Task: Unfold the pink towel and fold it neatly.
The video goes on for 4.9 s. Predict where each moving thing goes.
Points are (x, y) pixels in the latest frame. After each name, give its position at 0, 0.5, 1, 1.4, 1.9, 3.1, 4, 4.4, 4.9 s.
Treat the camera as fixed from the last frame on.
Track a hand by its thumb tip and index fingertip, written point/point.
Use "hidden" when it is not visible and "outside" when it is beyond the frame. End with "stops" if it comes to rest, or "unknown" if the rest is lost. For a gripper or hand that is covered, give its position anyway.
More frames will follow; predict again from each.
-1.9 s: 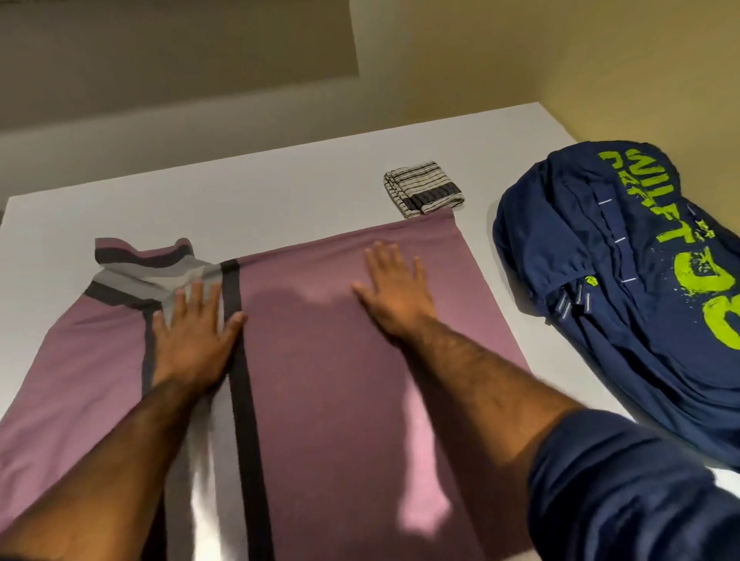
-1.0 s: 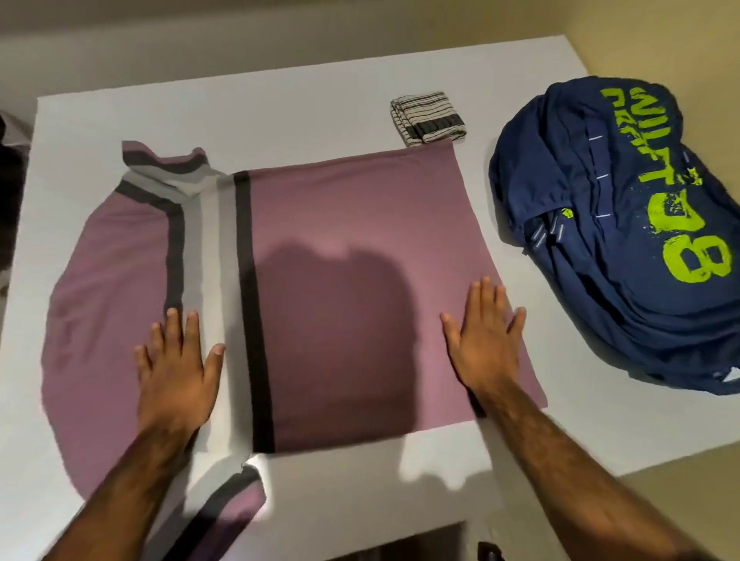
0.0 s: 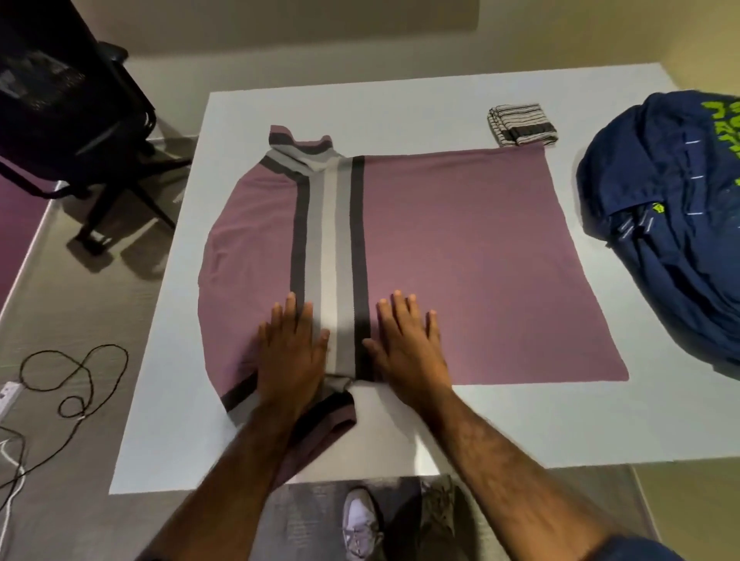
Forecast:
left hand: (322, 333)/(306, 309) (293, 350)/(271, 315) (329, 305)/(312, 276) (314, 283)/(294, 251) (303, 254)/(278, 231) (398, 184)/(393, 163) (357, 187)/(342, 162) (292, 186)/(273, 166) (305, 240)/(288, 213)
right hand: (368, 338)/(386, 300) (504, 316)/(539, 296) (415, 279)/(449, 251) (421, 270)/(443, 241) (495, 222)/(524, 215) (415, 183)/(426, 167) (514, 165)/(536, 154) (509, 167)/(534, 156) (484, 191)/(507, 173)

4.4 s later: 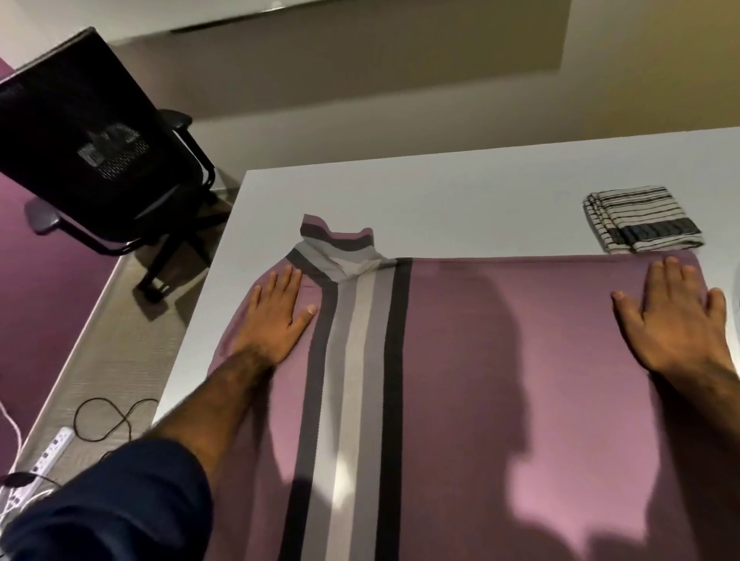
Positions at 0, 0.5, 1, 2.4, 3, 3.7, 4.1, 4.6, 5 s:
pink striped shirt (the towel): (457, 405) (457, 405) (457, 405) (438, 454) (460, 404) (445, 386) (440, 391) (444, 398) (445, 404)
left hand: (312, 303)/(295, 270) (317, 391)/(302, 347) (257, 436)/(237, 389) outside (253, 383)/(252, 332) (309, 426)/(283, 381) (293, 411)/(285, 370) (323, 376)/(330, 364) (319, 405)/(300, 364)
right hand: (623, 290)/(662, 270) (584, 341)/(621, 307) outside/(715, 524) outside outside (612, 504)/(602, 450) (711, 482)/(695, 456) (711, 471)/(714, 453) (650, 487)/(672, 438)

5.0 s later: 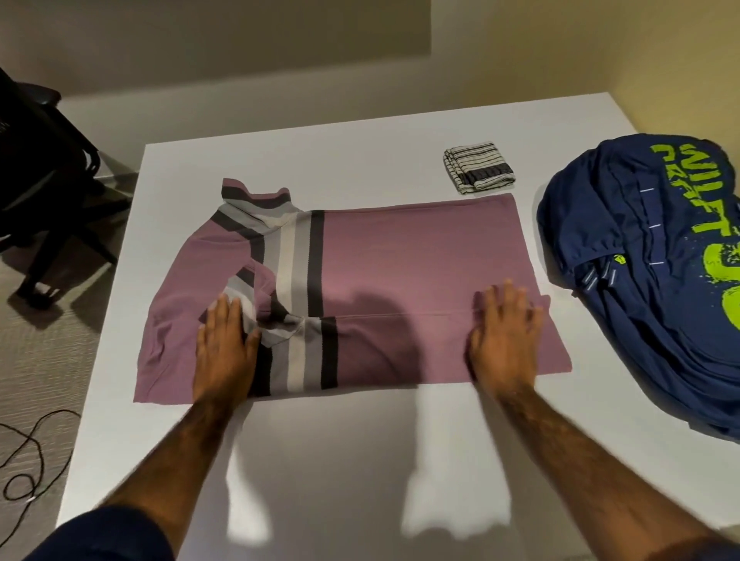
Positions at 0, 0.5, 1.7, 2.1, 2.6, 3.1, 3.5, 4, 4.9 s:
left hand: (255, 328)/(233, 301) (188, 352)/(168, 344) (270, 363)/(258, 328) (231, 368)/(203, 338) (230, 370)/(201, 341) (235, 363)/(203, 332) (232, 362)/(199, 332) (224, 303)/(218, 271) (217, 300)/(214, 298)
right hand: (483, 328)/(492, 296) (462, 340)/(494, 320) (350, 364)/(376, 323) (418, 368)/(445, 333) (462, 340)/(495, 321) (462, 328)/(499, 306) (486, 315)/(518, 297) (267, 350)/(261, 307) (288, 323)/(284, 313)

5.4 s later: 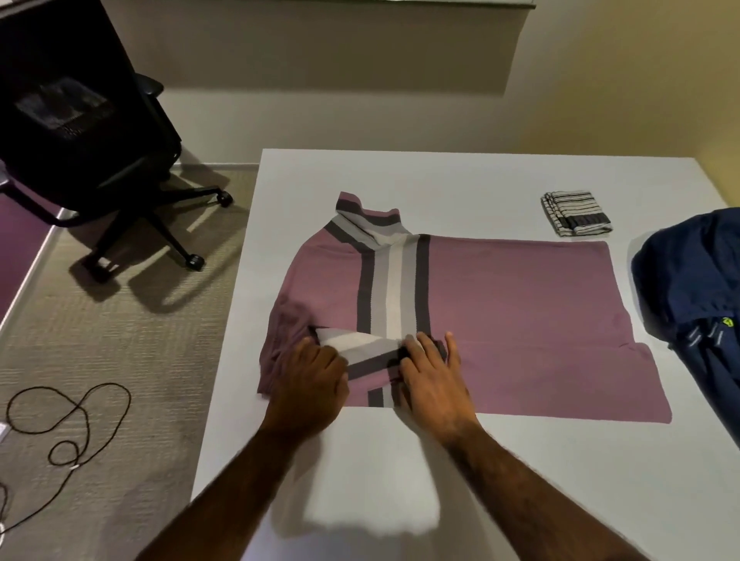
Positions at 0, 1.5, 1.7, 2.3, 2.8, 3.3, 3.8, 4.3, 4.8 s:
pink striped shirt (the towel): (462, 324) (487, 331) (487, 331) (487, 331) (476, 333) (476, 318) (476, 330) (504, 352) (499, 358)
left hand: (343, 372)/(339, 368) (579, 328)/(501, 255) (573, 317)/(503, 253) (399, 228)/(386, 200) (352, 233)/(364, 198) (357, 215)/(358, 212) (352, 223)/(360, 222) (341, 321)/(356, 311) (371, 353)/(359, 362)
right hand: (401, 385)/(401, 367) (687, 340)/(686, 277) (710, 327)/(685, 263) (592, 275)/(588, 254) (586, 253)/(574, 249) (581, 255)/(577, 258) (617, 270)/(605, 271) (644, 317)/(631, 312) (611, 344)/(610, 347)

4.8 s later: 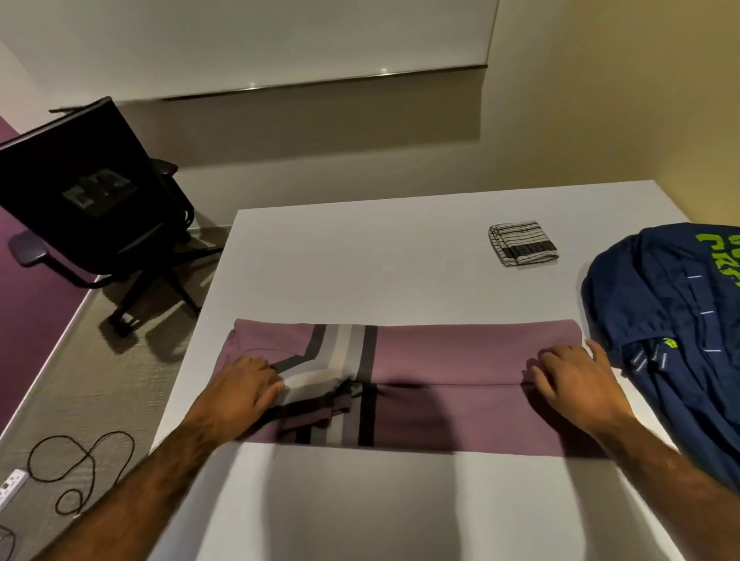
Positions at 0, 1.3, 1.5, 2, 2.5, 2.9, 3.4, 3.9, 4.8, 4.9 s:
pink striped shirt (the towel): (410, 387) (388, 377) (388, 377) (388, 377) (388, 377) (376, 382) (370, 387) (359, 385) (368, 377) (371, 375)
left hand: (282, 385)/(277, 395) (315, 355)/(299, 325) (316, 353)/(302, 323) (316, 356)/(299, 323) (253, 358)/(242, 330) (263, 437)/(269, 381) (241, 418)/(251, 407) (259, 413)/(266, 402) (269, 316)/(270, 314) (273, 318)/(270, 312)
right hand: (538, 370)/(540, 374) (489, 351)/(511, 323) (513, 345)/(539, 322) (342, 360)/(359, 328) (404, 344)/(433, 321) (330, 421)/(315, 391) (325, 414)/(324, 403) (316, 406)/(323, 394) (336, 342)/(340, 347) (336, 335)/(344, 340)

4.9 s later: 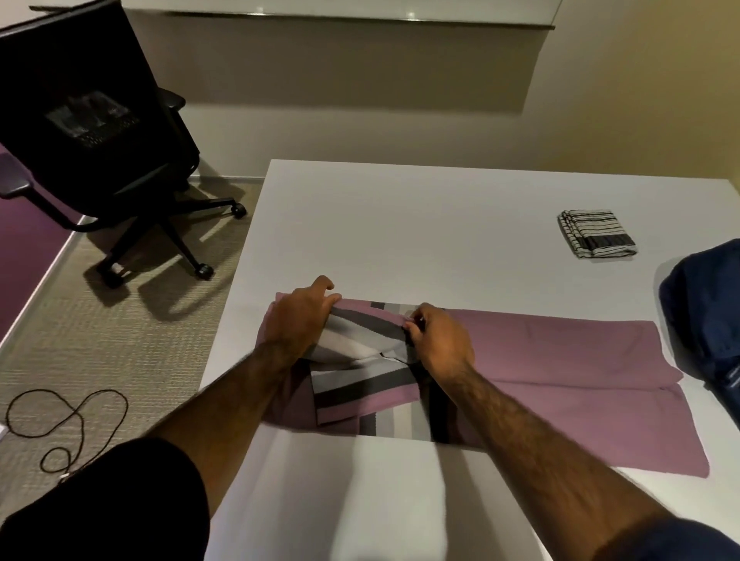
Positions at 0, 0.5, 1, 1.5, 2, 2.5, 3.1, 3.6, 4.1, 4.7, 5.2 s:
pink striped shirt (the towel): (480, 376) (480, 369) (480, 369) (480, 369) (541, 388) (546, 387) (525, 384) (511, 383) (357, 376) (336, 365) (336, 365)
left hand: (335, 293)/(329, 285) (360, 344)/(351, 311) (362, 348)/(349, 312) (360, 350)/(347, 312) (458, 364)/(444, 319) (649, 411)/(635, 368) (656, 411)/(640, 366) (393, 344)/(369, 299) (263, 354)/(246, 316) (228, 342)/(215, 307) (330, 351)/(322, 314)
right hand: (407, 319)/(413, 324) (371, 356)/(389, 320) (419, 355)/(439, 321) (548, 365)/(572, 337) (672, 390)/(687, 385) (657, 381)/(675, 383) (649, 371)/(656, 371) (571, 321)/(564, 319) (325, 312)/(322, 320) (302, 310)/(297, 313) (335, 345)/(350, 314)

